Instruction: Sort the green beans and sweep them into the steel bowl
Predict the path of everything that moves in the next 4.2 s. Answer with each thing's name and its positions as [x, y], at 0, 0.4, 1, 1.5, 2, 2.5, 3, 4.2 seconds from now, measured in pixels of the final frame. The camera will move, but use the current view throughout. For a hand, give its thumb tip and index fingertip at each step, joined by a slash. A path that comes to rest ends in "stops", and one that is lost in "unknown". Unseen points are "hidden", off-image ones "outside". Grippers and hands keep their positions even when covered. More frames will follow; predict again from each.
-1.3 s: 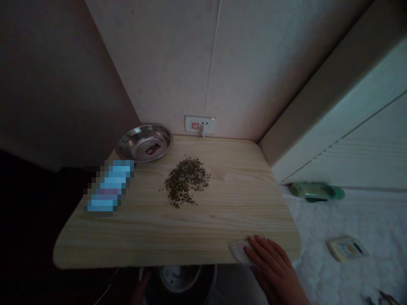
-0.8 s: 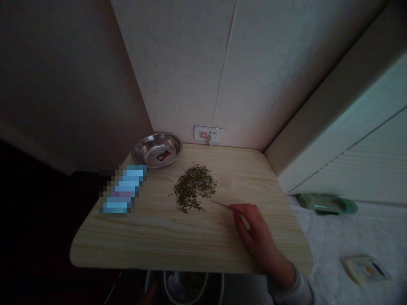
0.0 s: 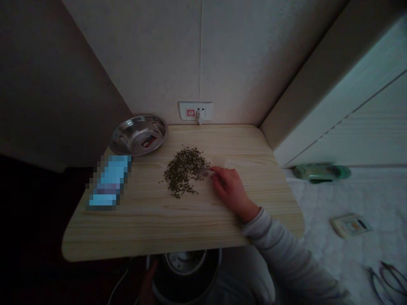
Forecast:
clear plastic protractor: [205, 172] [202, 176] [201, 179] [199, 187] stops
right hand: [216, 180]/[209, 171] [214, 184]/[208, 174] [213, 188]/[204, 178] [210, 193]/[201, 183] [211, 193]/[203, 181] [210, 194]/[201, 184] stops

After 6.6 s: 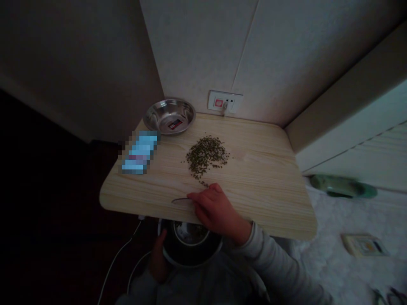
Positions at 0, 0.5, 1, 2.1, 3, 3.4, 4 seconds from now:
clear plastic protractor: [183, 201] [181, 199] [181, 204] [189, 210] [191, 224] [187, 229] [181, 234]
right hand: [197, 208]/[188, 198] [196, 206]/[186, 197] [197, 209]/[186, 203] [201, 223]/[192, 217] [201, 240]/[191, 233] [196, 245]/[185, 238] [201, 244]/[191, 235]

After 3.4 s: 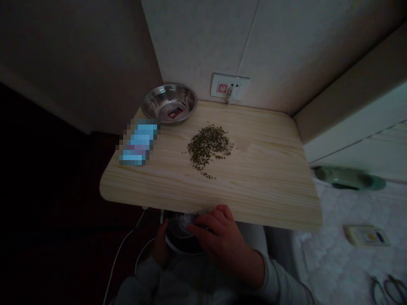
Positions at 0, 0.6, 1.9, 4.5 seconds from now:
clear plastic protractor: [189, 220] [183, 226] [214, 178] [223, 155]
right hand: [198, 236]/[187, 229] [204, 235]/[193, 227] [225, 193]/[219, 186] [233, 163]/[227, 157]

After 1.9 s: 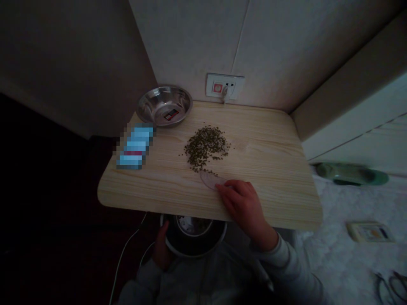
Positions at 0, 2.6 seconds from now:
clear plastic protractor: [211, 180] [219, 156]
right hand: [223, 194]/[216, 187] [230, 164]/[224, 158]

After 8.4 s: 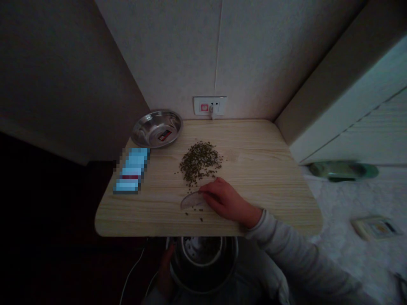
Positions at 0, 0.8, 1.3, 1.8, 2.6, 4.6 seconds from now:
clear plastic protractor: [193, 201] [194, 212] [200, 209] [223, 220] [215, 222] [204, 233]
right hand: [205, 198]/[198, 194] [206, 206]/[195, 202] [216, 207]/[209, 202] [240, 227]/[235, 219] [230, 228]/[226, 220] [218, 227]/[213, 225]

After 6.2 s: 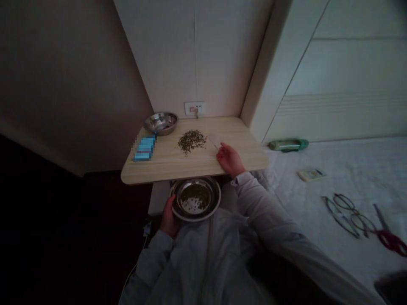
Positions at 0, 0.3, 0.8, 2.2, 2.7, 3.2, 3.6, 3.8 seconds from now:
clear plastic protractor: [214, 141] [218, 139] [219, 141] [217, 143] [204, 143] [193, 145] stops
large steel bowl: [195, 198] [199, 207] hidden [198, 204] [193, 197] stops
right hand: [223, 146]/[224, 145] [225, 144]/[226, 144] [226, 145]/[227, 144] [224, 145]/[226, 144] [210, 147]/[211, 145] [197, 149]/[193, 146] stops

